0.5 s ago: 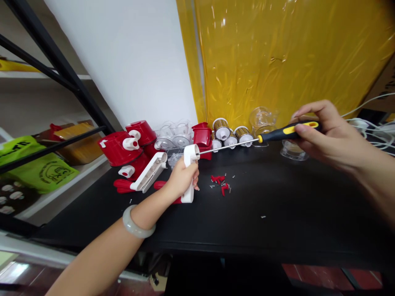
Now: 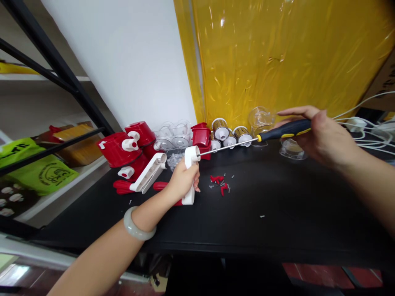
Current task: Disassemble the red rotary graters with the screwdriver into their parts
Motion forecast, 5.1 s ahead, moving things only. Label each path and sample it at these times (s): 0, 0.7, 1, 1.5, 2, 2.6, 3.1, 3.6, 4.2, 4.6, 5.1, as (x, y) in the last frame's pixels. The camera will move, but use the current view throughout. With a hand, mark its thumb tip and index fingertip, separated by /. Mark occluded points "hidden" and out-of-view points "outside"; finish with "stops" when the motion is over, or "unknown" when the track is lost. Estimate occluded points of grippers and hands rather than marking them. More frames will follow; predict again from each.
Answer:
right hand: (305, 117)/(282, 121) (297, 127)/(288, 120) (286, 123)/(276, 131) (290, 134)/(288, 124) (285, 136)/(282, 114) (289, 137)/(291, 117) (288, 128)/(286, 122) unknown

